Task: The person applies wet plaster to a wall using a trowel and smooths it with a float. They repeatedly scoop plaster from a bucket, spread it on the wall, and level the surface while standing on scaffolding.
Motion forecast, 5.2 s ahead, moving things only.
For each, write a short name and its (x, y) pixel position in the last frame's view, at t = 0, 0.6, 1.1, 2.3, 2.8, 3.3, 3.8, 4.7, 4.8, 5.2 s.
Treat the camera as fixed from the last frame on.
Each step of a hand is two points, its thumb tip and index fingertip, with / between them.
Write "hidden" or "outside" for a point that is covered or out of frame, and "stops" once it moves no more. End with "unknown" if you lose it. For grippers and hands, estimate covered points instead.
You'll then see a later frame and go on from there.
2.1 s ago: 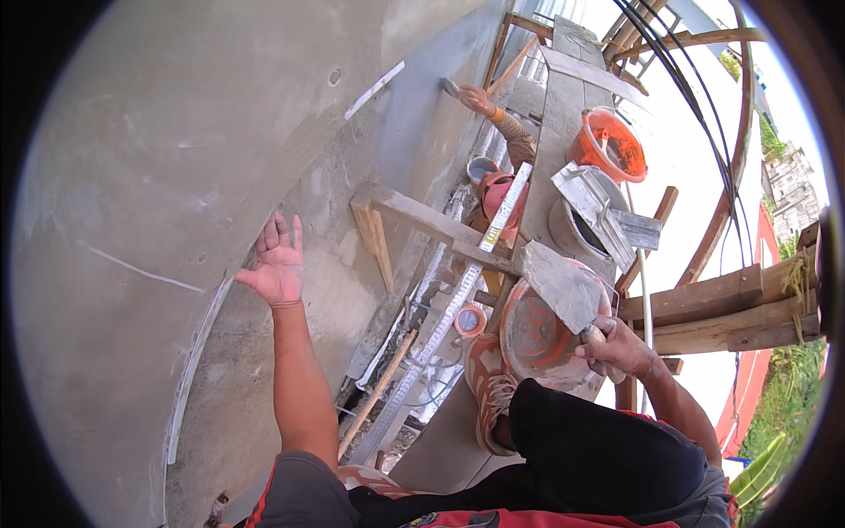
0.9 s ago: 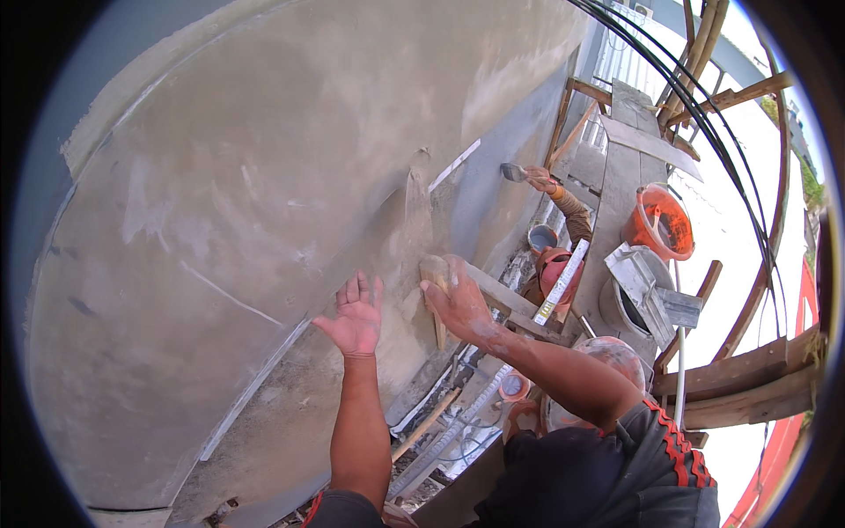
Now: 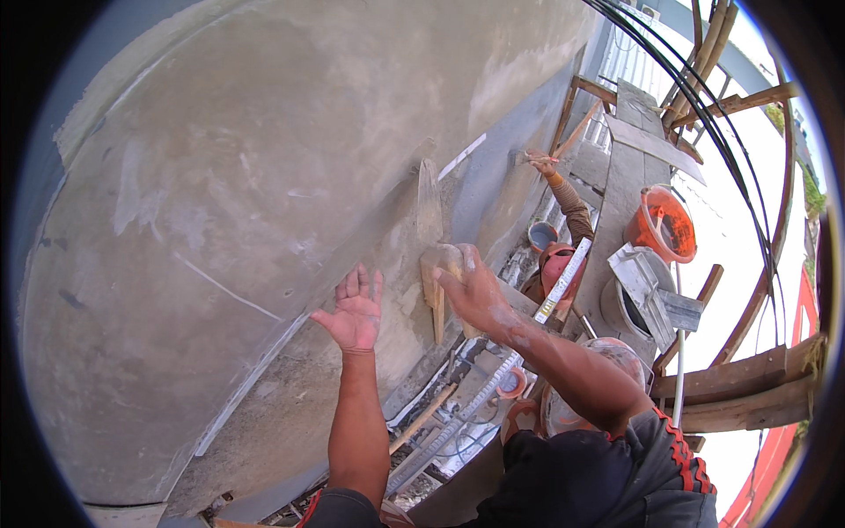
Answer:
metal trowel with wooden handle: (432, 224) (452, 225) (419, 266) (401, 243) (422, 228) (412, 248) (316, 318) (319, 302) (303, 330) (320, 322)
left hand: (305, 320)/(343, 273) (309, 320)/(345, 275) (313, 317)/(349, 276) (325, 301)/(361, 277) (321, 308)/(358, 268) (317, 314)/(351, 269) (328, 285)/(361, 253) (331, 283)/(357, 253) (334, 290)/(355, 263) (351, 287)/(362, 266)
right hand: (437, 270)/(454, 250) (452, 258)/(461, 244) (447, 309)/(454, 291) (442, 276)/(437, 251) (464, 262)/(460, 241) (460, 273)/(450, 250) (371, 325)/(349, 306) (372, 332)/(357, 304) (357, 355)/(340, 327) (374, 358)/(363, 328)

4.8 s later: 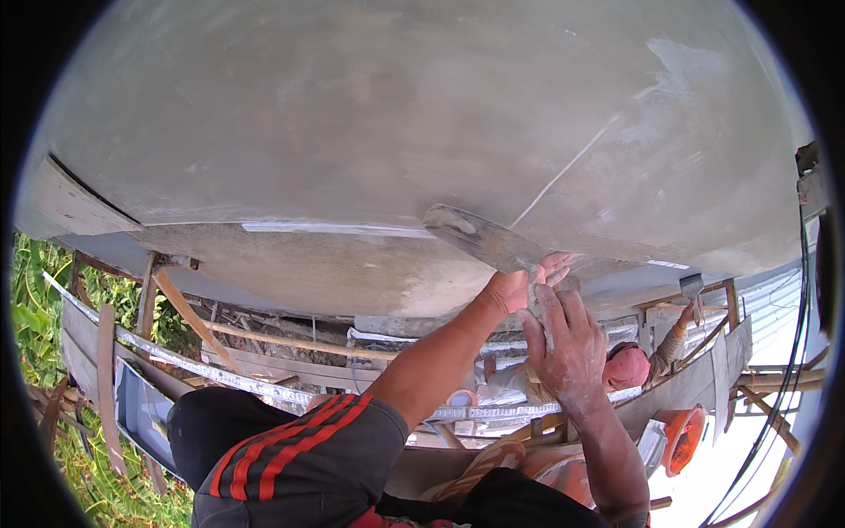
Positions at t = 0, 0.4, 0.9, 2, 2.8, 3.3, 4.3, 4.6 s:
metal trowel with wooden handle: (506, 252) (521, 261) (486, 261) (609, 347) (588, 336) (593, 330) (466, 282) (455, 282)
left hand: (527, 242)/(560, 244) (536, 254)/(558, 250) (513, 245)/(556, 246) (494, 239)/(548, 247) (494, 241)/(549, 246) (493, 239)/(547, 246) (514, 241)/(562, 246) (509, 242)/(557, 248)
right hand: (526, 319)/(543, 288) (532, 334)/(551, 306) (508, 331)/(524, 301) (606, 392)/(619, 381) (589, 381)/(605, 366) (594, 375)/(609, 361) (513, 311)/(520, 302) (503, 313)/(509, 305)

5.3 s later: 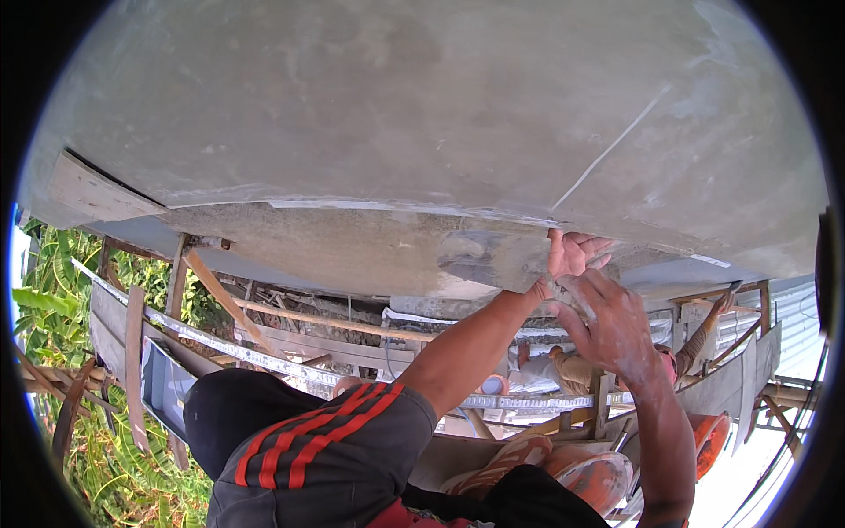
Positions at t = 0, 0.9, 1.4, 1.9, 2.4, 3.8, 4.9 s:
metal trowel with wooden handle: (512, 267) (549, 242) (548, 230) (505, 247) (592, 254) (529, 258) (621, 277)
left hand: (550, 223)/(605, 230) (570, 230)/(610, 232) (569, 217)/(606, 225) (560, 224)/(606, 228) (569, 218)/(601, 221) (550, 219)/(601, 223) (568, 228)/(596, 229)
right hand: (560, 311)/(567, 287) (563, 313)/(582, 287) (588, 287)/(598, 258) (530, 318)/(548, 284) (612, 318)/(628, 290) (539, 332)/(561, 304) (608, 348)/(631, 326)

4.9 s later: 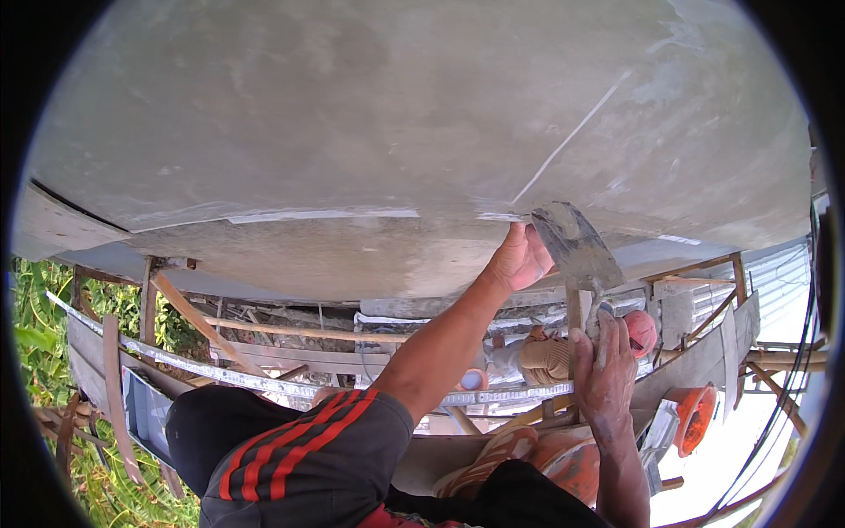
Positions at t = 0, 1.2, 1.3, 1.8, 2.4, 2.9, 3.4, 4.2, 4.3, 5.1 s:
metal trowel with wooden handle: (585, 261) (636, 239) (622, 239) (608, 205) (607, 207) (622, 211) (610, 220) (709, 381) (701, 378) (660, 286)
left hand: (526, 217)/(555, 215) (511, 220)/(559, 216) (499, 216)/(547, 212) (510, 215)/(561, 216) (502, 213)/(555, 214) (506, 213)/(559, 217) (496, 213)/(553, 214) (489, 212)/(544, 203) (488, 212)/(542, 203) (500, 215)/(548, 196)
right hand: (578, 333)/(600, 310) (643, 298)/(655, 280) (638, 294)/(650, 274) (640, 262)/(650, 239) (642, 255)/(651, 237) (652, 257)/(662, 234) (645, 258)/(654, 238) (690, 422)/(693, 418) (681, 420)/(683, 416) (648, 313)/(651, 318)

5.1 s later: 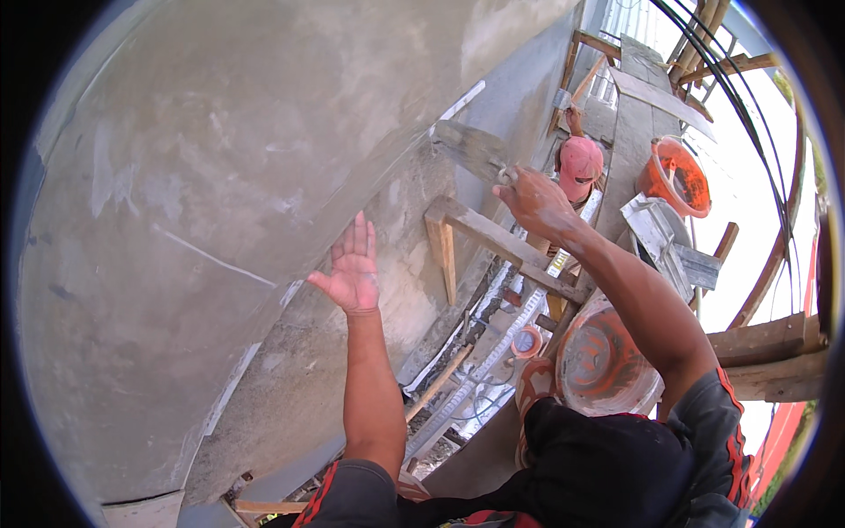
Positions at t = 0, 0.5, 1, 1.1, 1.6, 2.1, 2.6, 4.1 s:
metal trowel with wooden handle: (483, 157) (478, 156) (481, 156) (478, 156) (630, 209) (631, 351) (600, 343) (362, 249)
left hand: (307, 280)/(334, 221) (307, 280)/(334, 221) (309, 277)/(337, 218) (309, 276)/(340, 218) (313, 275)/(341, 215) (305, 270)/(335, 210) (294, 272)/(325, 211) (314, 257)/(350, 214)
right hand: (497, 188)/(514, 182) (497, 187)/(514, 179) (499, 186)/(512, 175) (503, 188)/(515, 176) (664, 262)/(671, 254) (659, 374)/(665, 365) (627, 368)/(628, 358) (400, 263)/(399, 243)

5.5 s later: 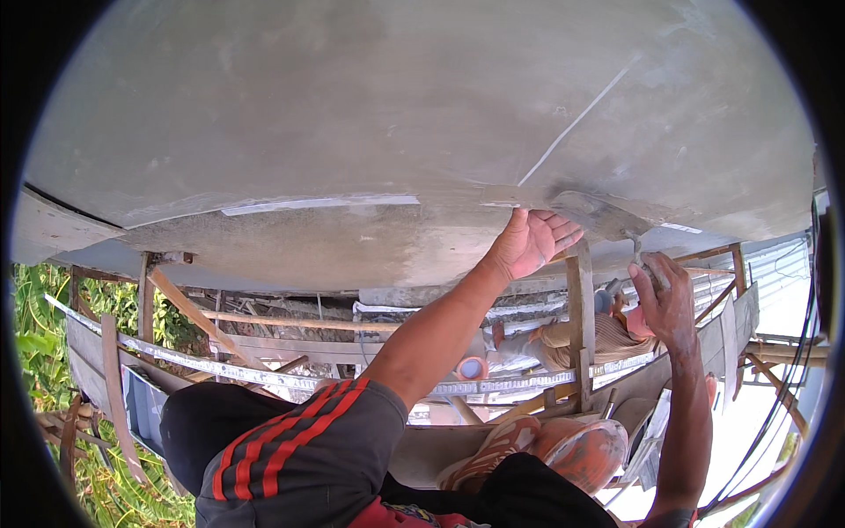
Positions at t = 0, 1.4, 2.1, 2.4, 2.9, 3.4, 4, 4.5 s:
metal trowel with wooden handle: (615, 224) (593, 227) (513, 212) (669, 248) (694, 366) (692, 400) (690, 406) (692, 411)
left hand: (516, 197)/(567, 197) (516, 195)/(570, 193) (528, 191)/(574, 198) (510, 202)/(569, 204) (495, 191)/(555, 194) (482, 177)/(548, 180) stops
right hand: (624, 268)/(631, 257) (614, 269)/(623, 258) (549, 262)/(566, 253) (672, 297)/(668, 299) (668, 402)/(665, 402) (670, 421)/(660, 425) stops

